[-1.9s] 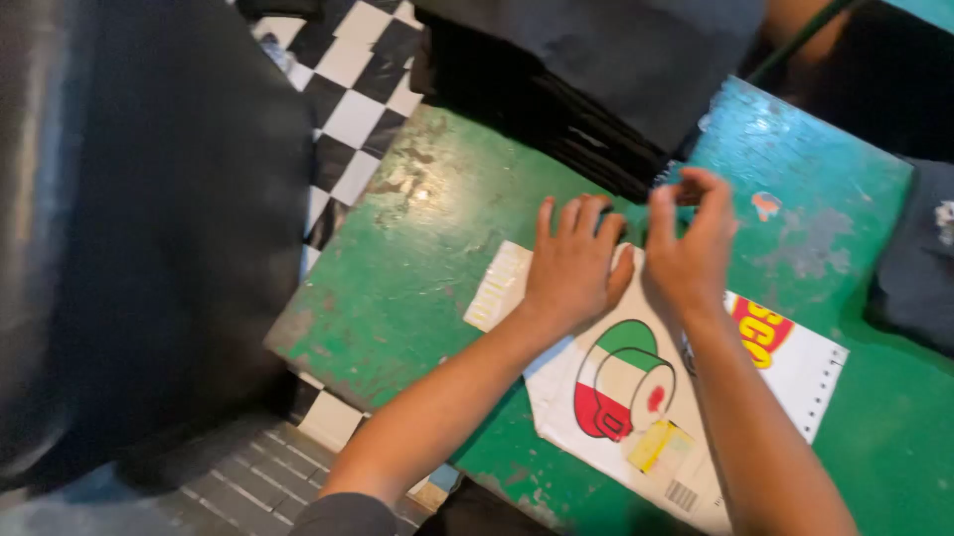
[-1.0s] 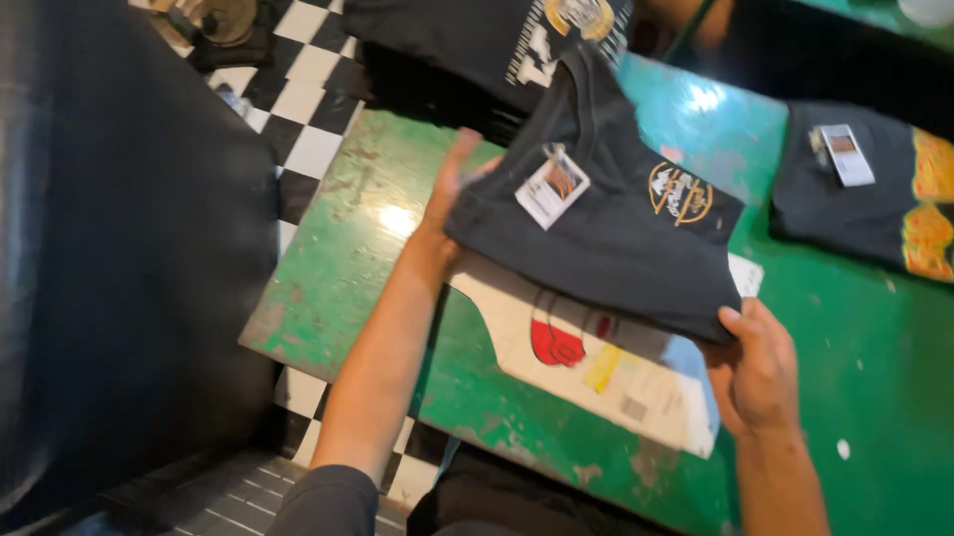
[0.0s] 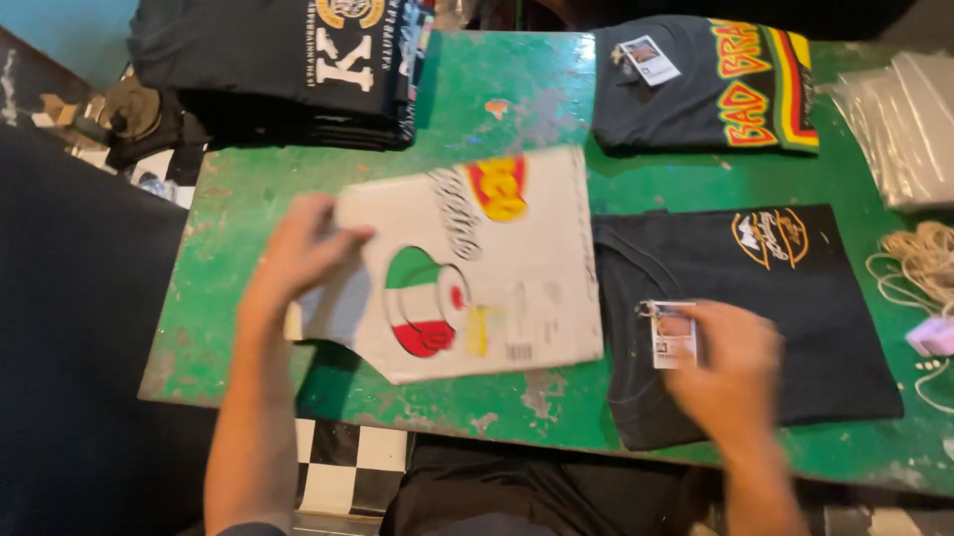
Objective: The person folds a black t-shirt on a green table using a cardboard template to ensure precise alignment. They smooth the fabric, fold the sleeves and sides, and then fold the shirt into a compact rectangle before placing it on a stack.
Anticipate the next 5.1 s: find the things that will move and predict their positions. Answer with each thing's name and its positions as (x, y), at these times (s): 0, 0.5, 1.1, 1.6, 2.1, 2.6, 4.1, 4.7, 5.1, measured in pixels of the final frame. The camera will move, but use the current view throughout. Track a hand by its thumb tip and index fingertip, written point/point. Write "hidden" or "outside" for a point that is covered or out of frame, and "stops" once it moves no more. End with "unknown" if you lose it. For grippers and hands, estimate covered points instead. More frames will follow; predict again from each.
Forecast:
black t-shirt with mountain print: (753, 316) (753, 316) (753, 316) (753, 316) (753, 316) (753, 316) (571, 286) (719, 361) (606, 279)
cardboard folding template: (470, 268) (550, 140) (602, 82) (629, 49) (625, 73) (602, 95) (585, 90) stops
left hand: (370, 230)/(352, 230) (436, 105)/(409, 89) (530, 160)/(530, 133) (511, 118)/(509, 97) (546, 111)/(545, 106) (597, 180)/(606, 144) (453, 243)/(452, 217) (585, 348)/(615, 341) (474, 329)/(517, 365)
right hand: (675, 328)/(676, 314) (702, 187)/(703, 172) (708, 130)/(730, 104) (731, 110)/(747, 75) (751, 97)/(737, 64) (746, 47)/(761, 22) (522, 434)/(528, 365) (788, 502)/(830, 462) (561, 169)/(583, 103)

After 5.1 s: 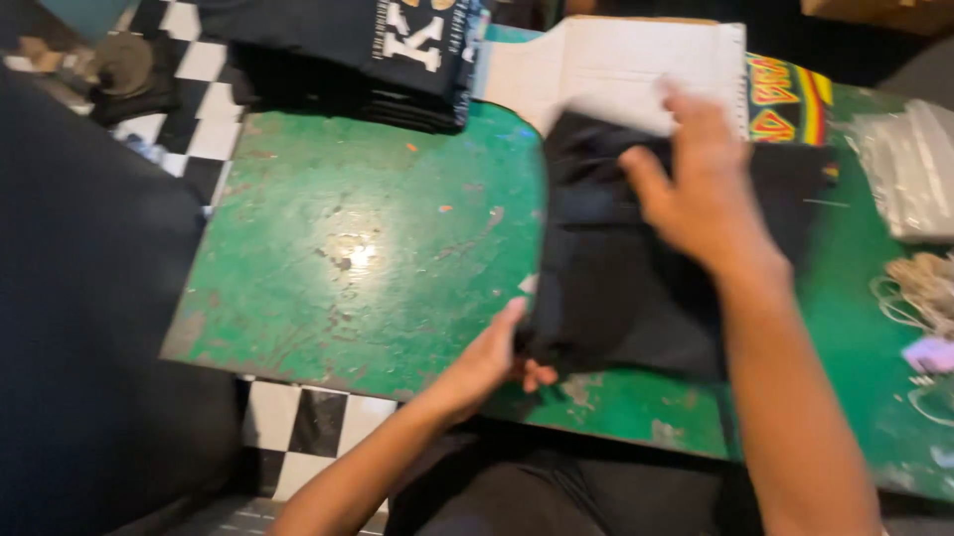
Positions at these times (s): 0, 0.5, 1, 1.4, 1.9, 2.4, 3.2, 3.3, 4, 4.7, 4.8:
black t-shirt with mountain print: (663, 261) (608, 264) (623, 272) (620, 272) (722, 294) (722, 298) (574, 276) (575, 275) (546, 278) (561, 281) (562, 282)
left hand: (519, 305)/(553, 344) (493, 328)/(484, 309) (490, 324)/(485, 318) (488, 332)/(483, 342) (485, 330)/(474, 349) (556, 288)/(515, 234) (337, 286)/(352, 260) (356, 274)/(360, 251) (409, 270)/(396, 223) stops
right hand: (632, 154)/(665, 94) (610, 288)/(637, 247) (496, 343)/(509, 301) (524, 326)/(518, 297) (945, 404)/(935, 368) (863, 391)/(911, 372) (808, 362)/(808, 368) (812, 373)/(812, 374) (828, 309)/(820, 309) (808, 262)/(790, 234) (855, 271)/(856, 227)

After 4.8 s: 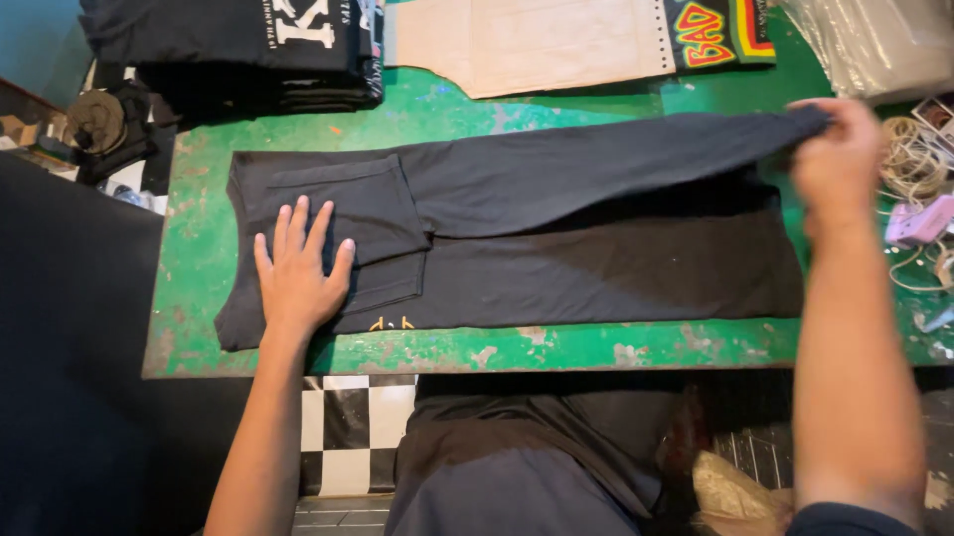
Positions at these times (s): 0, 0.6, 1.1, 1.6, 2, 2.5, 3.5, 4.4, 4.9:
black t-shirt with mountain print: (514, 231) (512, 235) (540, 231) (509, 236) (484, 222) (515, 224) (526, 250) (548, 260) (546, 254)
left hand: (348, 247)/(329, 205) (313, 235)/(288, 207) (334, 209)/(321, 194) (304, 186)/(316, 177) (364, 191)/(362, 150) (414, 297)/(404, 263) (329, 341)/(336, 324) unknown
right hand: (808, 152)/(799, 104) (762, 173)/(751, 159) (615, 183)/(612, 175) (440, 185)/(442, 192) (461, 176)/(453, 150) (694, 260)/(698, 221) (766, 328)/(766, 296) (839, 132)/(842, 110) unknown

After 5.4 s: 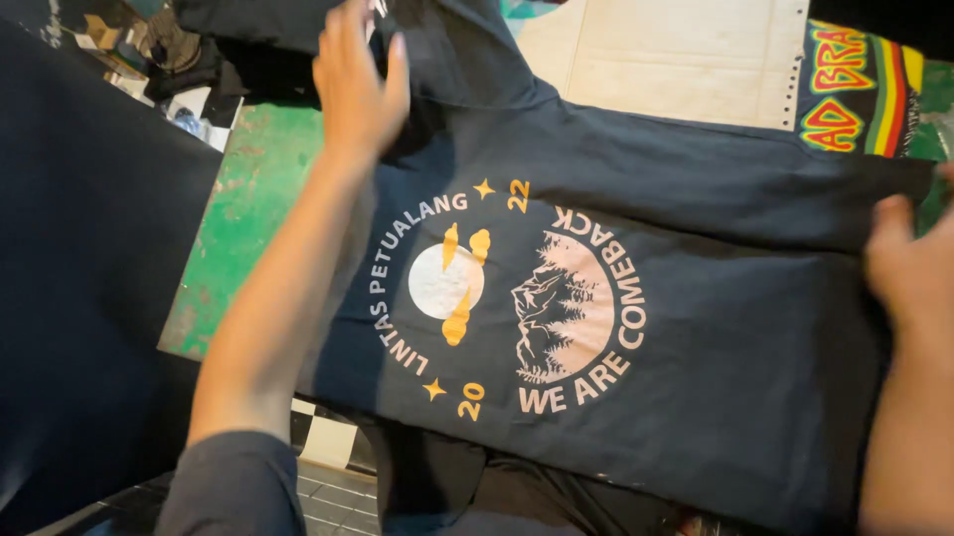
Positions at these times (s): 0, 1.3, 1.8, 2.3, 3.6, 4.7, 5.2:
left hand: (396, 44)/(373, 20) (348, 252)/(332, 220) (354, 251)/(351, 245) (358, 250)/(350, 241) (359, 254)/(352, 238) (349, 254)/(342, 235) (349, 250)/(341, 235)

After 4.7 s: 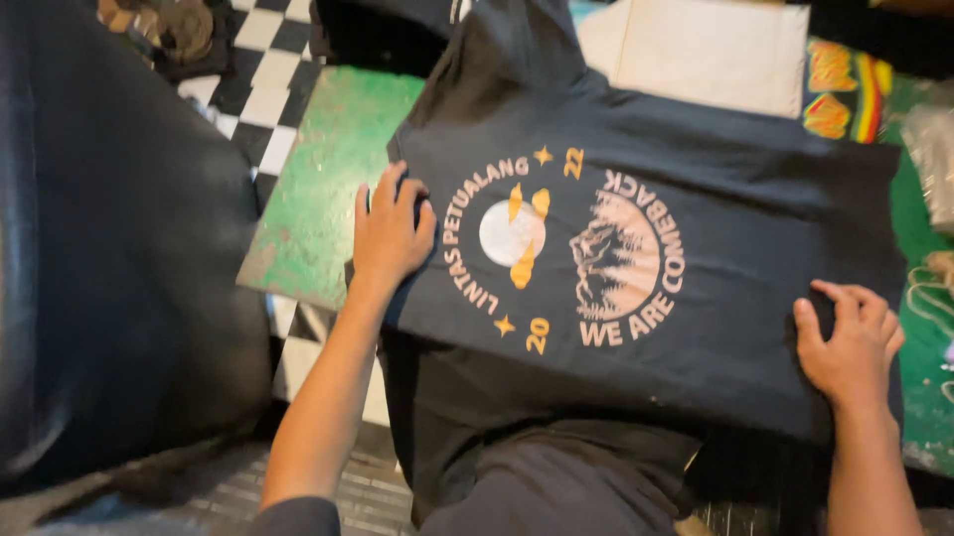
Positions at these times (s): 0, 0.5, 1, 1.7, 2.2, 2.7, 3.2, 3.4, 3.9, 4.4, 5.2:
black t-shirt with mountain print: (634, 265) (634, 265) (634, 265) (634, 265) (634, 265) (634, 265) (634, 265) (630, 249) (641, 240) stops
cardboard folding template: (701, 52) (701, 52) (701, 52) (701, 52) (693, 54) outside (811, 66) (595, 318) stops
left hand: (427, 208)/(419, 192) (427, 205)/(419, 192) (429, 203)/(417, 179) (535, 194)/(523, 173) (537, 188)/(533, 181) (539, 190)/(536, 181) (538, 126)/(533, 103) (546, 111)/(545, 76) (564, 91)/(585, 47) (565, 55)/(561, 47) (469, 166)/(457, 123)
right hand: (800, 310)/(819, 286) (609, 231)/(618, 191) (505, 212)/(518, 205) (617, 137)/(614, 131) (766, 93)/(786, 106) outside outside/(952, 116) (878, 185)/(875, 171) (877, 160)/(890, 145) (895, 146)/(919, 135) (728, 234)/(748, 196)

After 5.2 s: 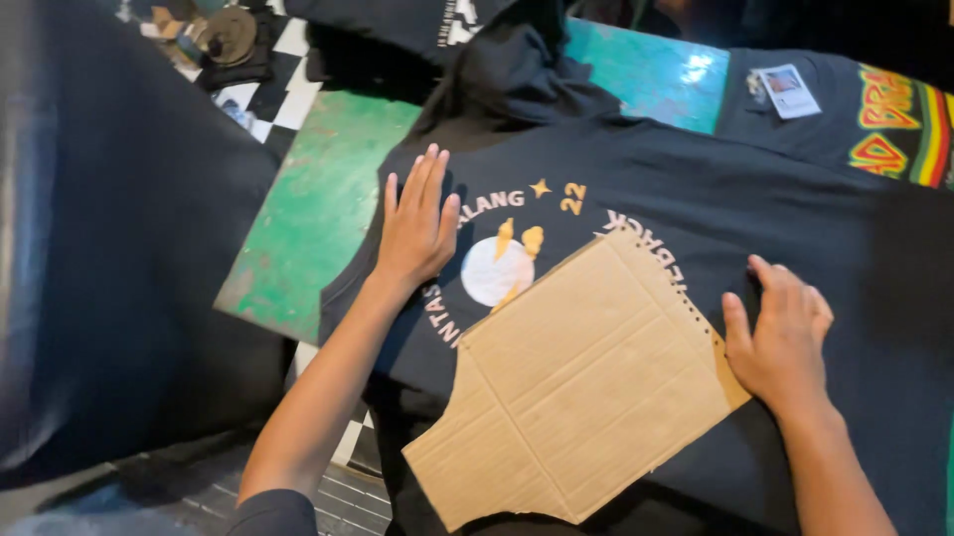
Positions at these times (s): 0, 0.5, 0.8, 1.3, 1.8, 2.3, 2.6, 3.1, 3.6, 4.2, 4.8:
cardboard folding template: (581, 387) (581, 387) (581, 387) (584, 375) (555, 234) (503, 248) (469, 265) (449, 267) (438, 267) stops
left hand: (452, 201)/(442, 155) (415, 232)/(414, 227) (411, 239)/(408, 234) (443, 453)/(402, 449) (237, 304)/(178, 274) (334, 308)/(320, 283) (316, 314)/(312, 280) (318, 313)/(293, 277) (358, 320)/(301, 276) stops
right hand: (740, 296)/(768, 255) (753, 290)/(759, 274) (753, 294)/(749, 288) (680, 311)/(701, 310) (664, 288)/(686, 281) (563, 351)/(561, 305) (531, 373)/(527, 327) (505, 374)/(501, 329) (498, 380)/(497, 326) (498, 371)/(501, 319) (499, 369)/(507, 312)

